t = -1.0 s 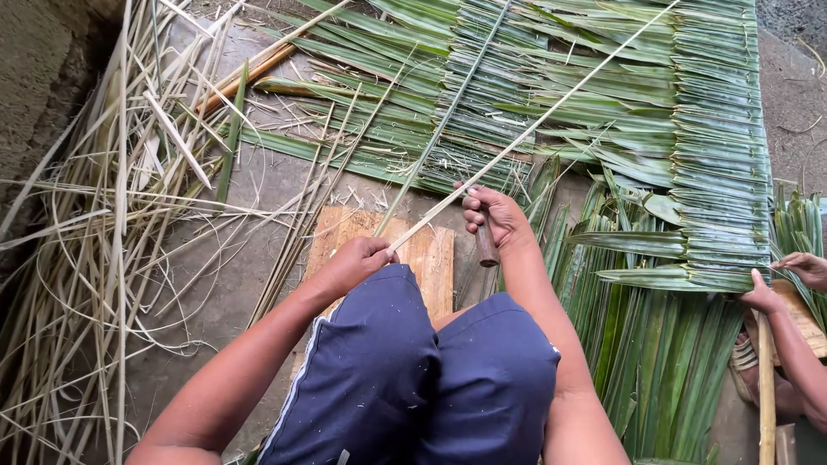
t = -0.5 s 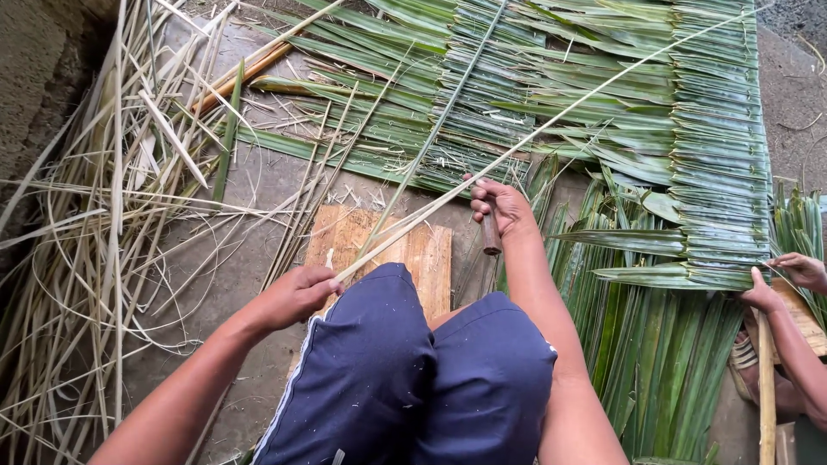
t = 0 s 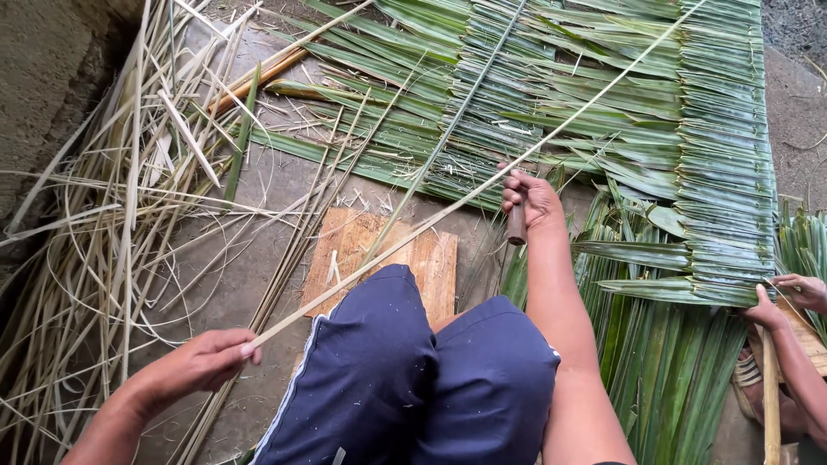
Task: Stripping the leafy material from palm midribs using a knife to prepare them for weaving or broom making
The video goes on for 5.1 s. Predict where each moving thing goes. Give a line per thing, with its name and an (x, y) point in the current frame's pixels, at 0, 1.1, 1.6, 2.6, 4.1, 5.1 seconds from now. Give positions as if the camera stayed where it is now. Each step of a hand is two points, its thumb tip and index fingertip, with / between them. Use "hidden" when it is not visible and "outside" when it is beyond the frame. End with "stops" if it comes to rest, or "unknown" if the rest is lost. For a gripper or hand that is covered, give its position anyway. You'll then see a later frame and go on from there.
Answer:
knife with brown wooden handle: (516, 213) (466, 241) (488, 228) (454, 261) (448, 277) (455, 251)
long pale palm midrib strip: (494, 180) (513, 129) (505, 162) (436, 163) (466, 253) (446, 186)
left hand: (253, 352)/(257, 368) (398, 250)/(409, 261) (319, 312)/(326, 321) (291, 350)/(306, 354) (226, 300)/(231, 305) (321, 369)/(328, 357)
right hand: (515, 170)/(503, 165) (456, 199)/(459, 197) (484, 183)/(480, 179) (436, 222)/(423, 217) (441, 265)/(435, 266) (442, 217)/(427, 205)

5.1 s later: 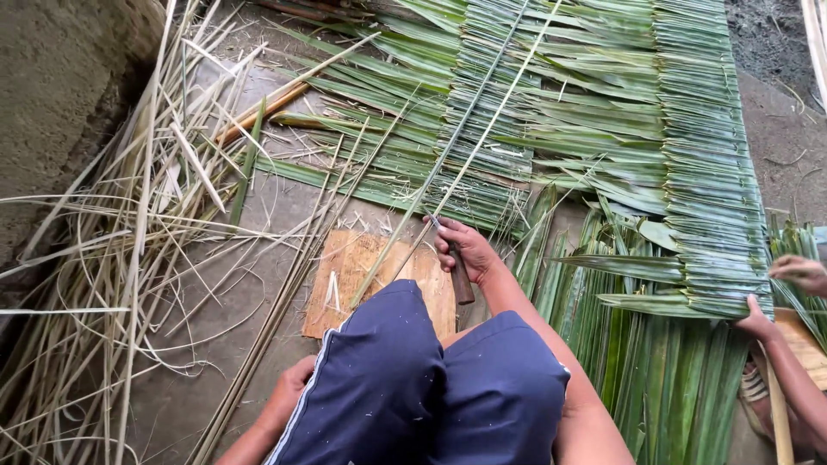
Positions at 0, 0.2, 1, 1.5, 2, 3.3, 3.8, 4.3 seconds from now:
knife with brown wooden handle: (455, 262) (448, 240) (447, 197) (431, 239) (424, 267) (484, 182) (524, 152) (563, 166)
long pale palm midrib strip: (445, 200) (428, 193) (398, 195) (405, 206) (419, 197) (428, 200) (410, 249) hidden
left hand: (325, 382)/(332, 370) (303, 397)/(315, 387) unknown
right hand: (442, 230)/(428, 219) (436, 205)/(424, 191) (438, 148)/(426, 129) (415, 205)/(412, 193) (401, 237)/(400, 231) (475, 142)/(465, 139) (522, 105)/(512, 100) (565, 119)/(553, 113)

